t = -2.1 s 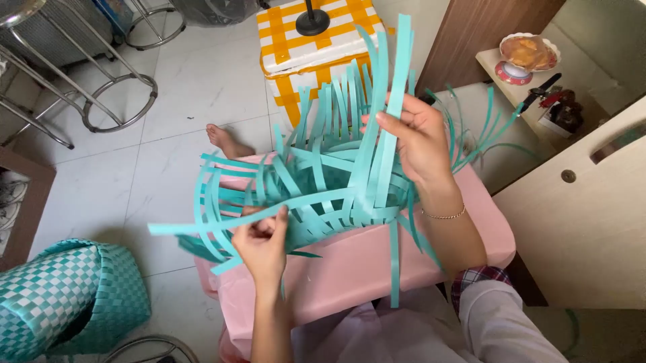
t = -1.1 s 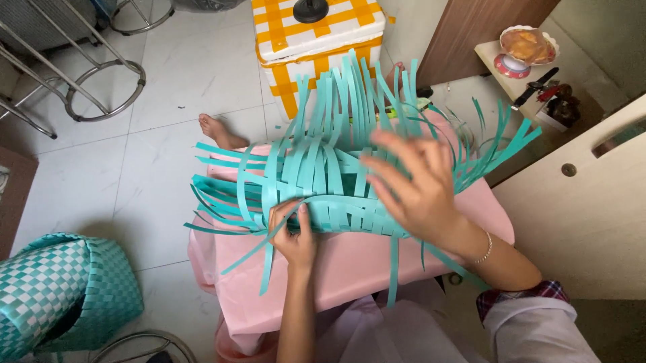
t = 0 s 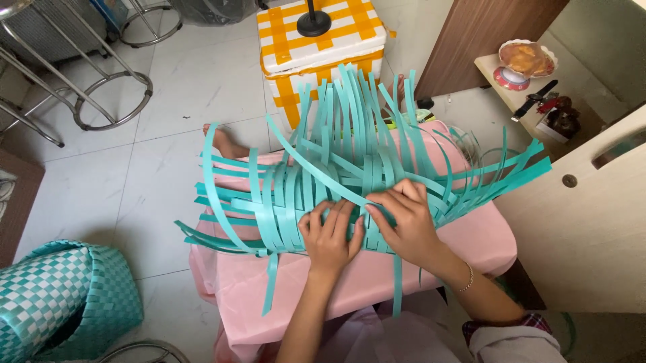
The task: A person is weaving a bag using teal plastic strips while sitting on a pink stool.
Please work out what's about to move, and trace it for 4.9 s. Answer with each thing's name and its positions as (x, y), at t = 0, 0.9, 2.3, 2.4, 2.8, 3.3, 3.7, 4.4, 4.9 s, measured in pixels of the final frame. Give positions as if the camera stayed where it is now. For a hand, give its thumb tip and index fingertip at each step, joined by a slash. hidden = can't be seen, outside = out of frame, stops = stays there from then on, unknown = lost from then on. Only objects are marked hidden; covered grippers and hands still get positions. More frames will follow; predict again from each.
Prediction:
left hand: (361, 217)/(356, 203) (366, 233)/(370, 230) (368, 233)/(369, 224) (364, 234)/(370, 232) (359, 236)/(369, 237) (354, 224)/(360, 212) (357, 224)/(352, 225) (334, 223)/(343, 217) (326, 243)/(324, 257)
right hand: (368, 203)/(366, 203) (388, 201)/(382, 202) (387, 209)/(380, 195) (388, 205)/(383, 192) (387, 206)/(380, 195) (380, 223)/(371, 222) (373, 239)/(368, 233) (371, 233)/(366, 227) (344, 226)/(350, 219)

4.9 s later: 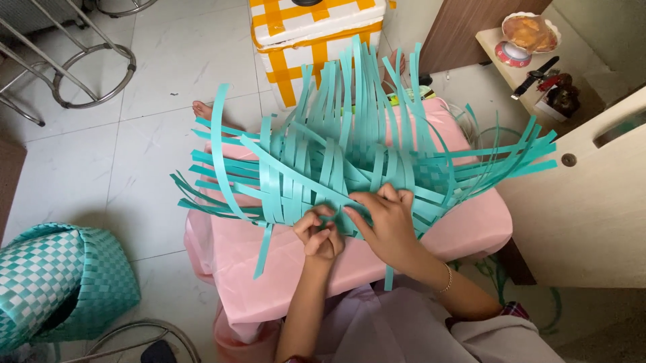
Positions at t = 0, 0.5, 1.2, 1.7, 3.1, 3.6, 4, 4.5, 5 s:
left hand: (327, 224)/(325, 238) (337, 207)/(340, 207) (347, 217)/(339, 210) (346, 210)/(359, 211) (336, 212)/(337, 206) (334, 205)/(334, 199) (340, 202)/(327, 198) (350, 216)/(353, 217) (358, 216)/(361, 235)
right hand: (347, 207)/(352, 200) (347, 205)/(354, 203) (359, 190)/(361, 191) (363, 196)/(364, 189) (344, 198)/(350, 163) (350, 193)/(362, 158) (351, 198)/(371, 155) (364, 184)/(385, 147) (367, 179)/(389, 144)

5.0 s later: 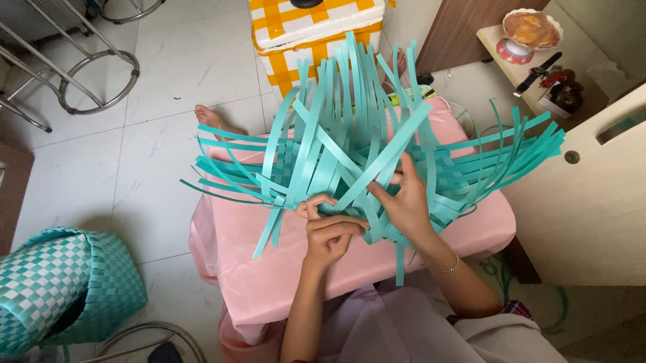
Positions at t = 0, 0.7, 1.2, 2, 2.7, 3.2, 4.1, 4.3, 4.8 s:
left hand: (357, 218)/(361, 237) (345, 204)/(347, 196) (346, 207)/(348, 204) (341, 204)/(331, 196) (327, 203)/(320, 184) (333, 199)/(323, 196) (343, 209)/(346, 225) (342, 212)/(344, 230) (342, 218)/(331, 187)
right hand: (366, 181)/(388, 146) (362, 195)/(362, 186) (362, 199)/(358, 179) (356, 189)/(368, 152) (355, 188)/(372, 150) (365, 174)/(419, 137) (348, 185)/(340, 172) (350, 183)/(340, 170) (338, 210)/(338, 200)

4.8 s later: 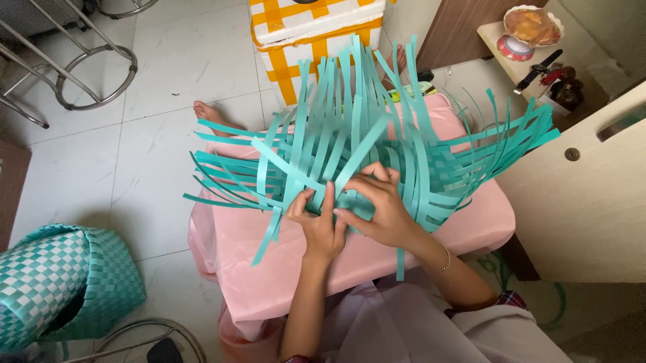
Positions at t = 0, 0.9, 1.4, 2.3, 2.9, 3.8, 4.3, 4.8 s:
left hand: (343, 215)/(332, 184) (316, 192)/(312, 182) (325, 205)/(324, 217) (301, 206)/(277, 186) (299, 194)/(279, 183) (292, 208)/(283, 191) (295, 193)/(296, 194) (290, 185)/(283, 198)
right hand: (339, 207)/(339, 197) (346, 186)/(352, 189) (354, 177)/(356, 178) (335, 194)/(340, 196) (333, 195)/(339, 196) (334, 194)/(343, 197) (341, 212)/(335, 210) (391, 240)/(422, 212)

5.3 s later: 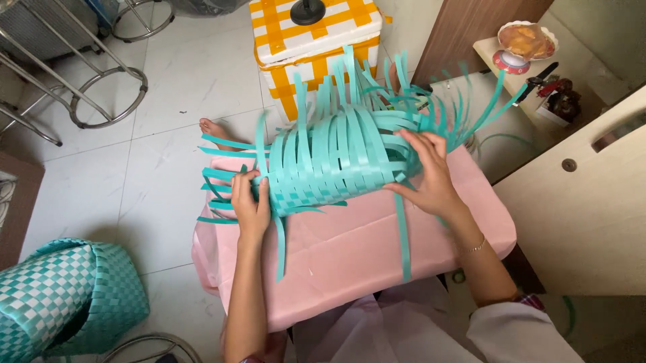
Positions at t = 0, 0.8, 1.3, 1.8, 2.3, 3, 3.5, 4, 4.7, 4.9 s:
left hand: (262, 178)/(260, 176) (254, 185)/(246, 177) (261, 184)/(248, 183) (248, 190)/(251, 184) (263, 198)/(255, 184) (261, 189)/(255, 179) (253, 194)/(242, 182) (243, 186)/(240, 182) (262, 195)/(233, 171) (271, 194)/(250, 174)
right hand: (382, 186)/(402, 129) (355, 158)/(364, 120) (362, 161)/(373, 132) (371, 157)/(370, 129) (372, 150)/(381, 135) (376, 159)/(381, 143) (377, 159)/(382, 143) (378, 154)/(381, 140) stops

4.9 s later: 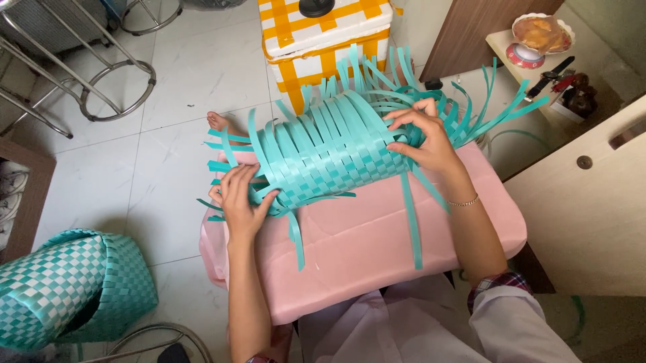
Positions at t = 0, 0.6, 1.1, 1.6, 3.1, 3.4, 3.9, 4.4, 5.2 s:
left hand: (279, 188)/(258, 168) (279, 188)/(265, 181) (279, 187)/(266, 180) (281, 186)/(261, 176) (284, 180)/(253, 167) (283, 179)/(249, 168) (269, 182)/(242, 164) (276, 181)/(258, 172) (279, 182)/(264, 189)
right hand: (386, 145)/(389, 129) (383, 146)/(386, 130) (374, 151)/(383, 123) (375, 149)/(386, 130) (373, 143)/(387, 124) (374, 142)/(386, 124) (372, 141)/(385, 124) (374, 144)/(385, 123) (375, 147)/(390, 124)

